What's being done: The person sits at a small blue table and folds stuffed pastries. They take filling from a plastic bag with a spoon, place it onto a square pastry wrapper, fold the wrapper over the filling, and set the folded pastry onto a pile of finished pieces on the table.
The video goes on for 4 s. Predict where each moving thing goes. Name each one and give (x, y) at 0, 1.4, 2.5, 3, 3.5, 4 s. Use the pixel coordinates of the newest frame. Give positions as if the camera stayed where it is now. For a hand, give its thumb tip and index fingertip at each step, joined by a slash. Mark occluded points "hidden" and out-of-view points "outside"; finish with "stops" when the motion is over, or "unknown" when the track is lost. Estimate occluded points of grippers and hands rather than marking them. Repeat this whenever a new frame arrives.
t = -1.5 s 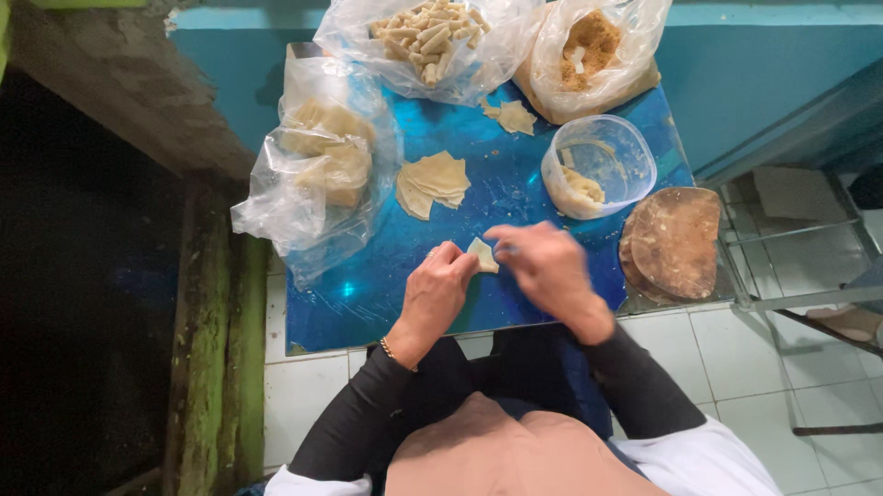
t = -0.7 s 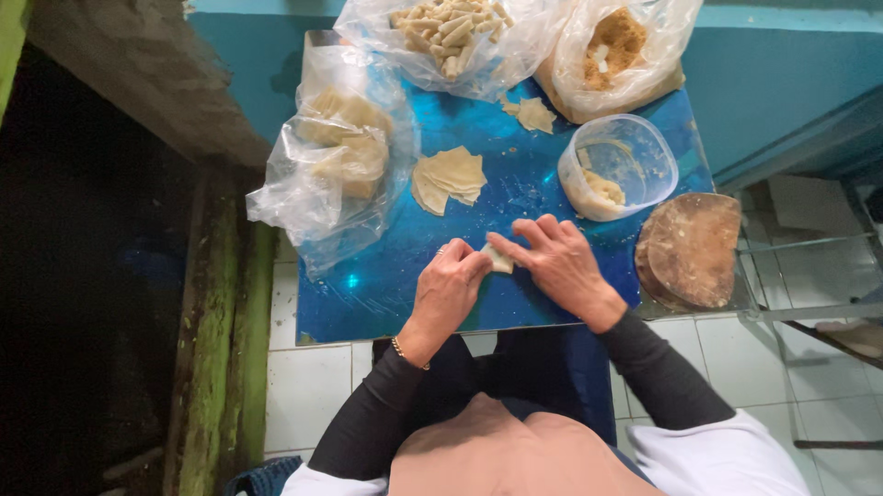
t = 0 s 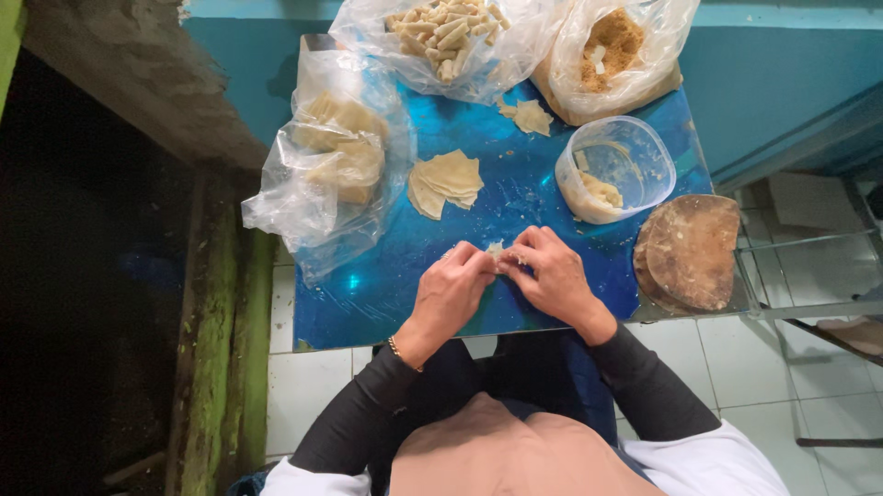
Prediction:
small rolled pastry wrapper: (495, 255) (493, 236) (460, 131) hidden hidden hidden
left hand: (491, 275)/(487, 265) (489, 235)/(482, 235) (465, 242)/(467, 224) (465, 241)/(468, 224) (450, 221)/(447, 182) (443, 208)/(447, 183)
right hand: (501, 266)/(506, 259) (497, 250)/(496, 230) (461, 116)/(483, 104) (496, 12)/outside (459, 185)/(460, 177) (468, 166)/(471, 162)

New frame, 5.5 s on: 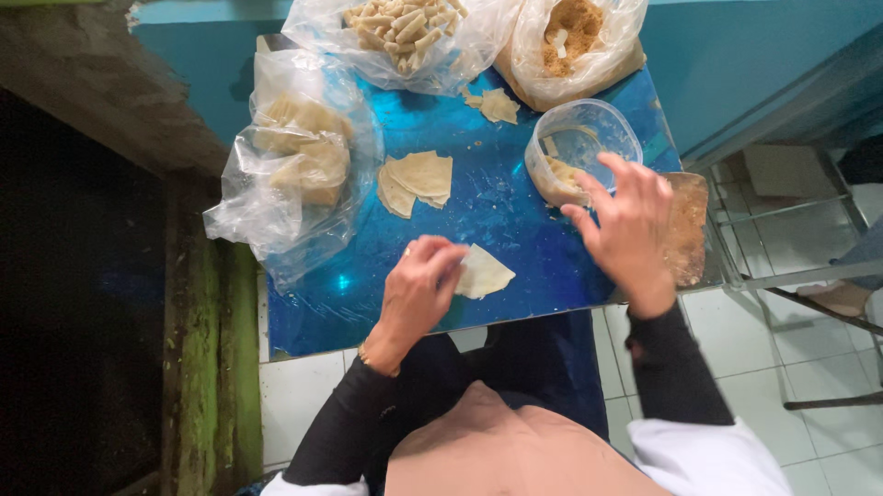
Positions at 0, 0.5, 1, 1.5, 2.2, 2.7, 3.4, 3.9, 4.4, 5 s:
pale plastic spoon: (557, 43) (557, 43) (557, 43) (557, 43) (557, 43) (567, 46) (581, 48) (588, 35) (583, 40) (524, 221)
left hand: (460, 269)/(462, 255) (470, 302)/(473, 295) (469, 302)/(474, 293) (468, 305)/(475, 295) (469, 309)/(472, 296) (475, 317)/(473, 301) (478, 315)/(472, 297) (474, 311)/(469, 297) (473, 307)/(468, 294) (453, 284)/(458, 265)
right hand: (568, 210)/(580, 180) (572, 199)/(575, 186) (576, 195)/(591, 186) (512, 254)/(481, 242) (519, 276)/(484, 262) (566, 35)/(586, 40) (613, 28)/(609, 36) (627, 26)/(621, 33) (626, 28)/(617, 30) (567, 209)/(556, 210)

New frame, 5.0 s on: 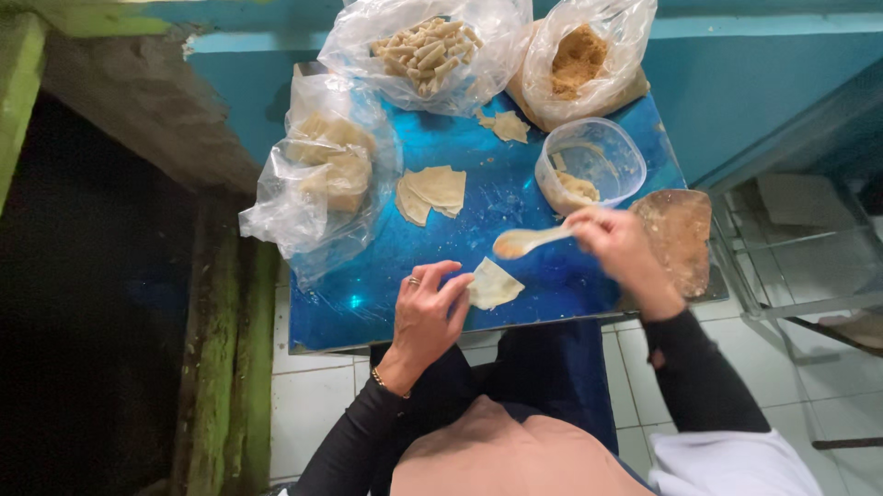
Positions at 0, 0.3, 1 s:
pale plastic spoon: (535, 238) (517, 272) (523, 264)
left hand: (466, 296)/(471, 277) (477, 303)/(489, 276) (469, 305)/(475, 287)
right hand: (577, 228)/(566, 229) (555, 270)/(545, 260) (569, 269)/(560, 261)

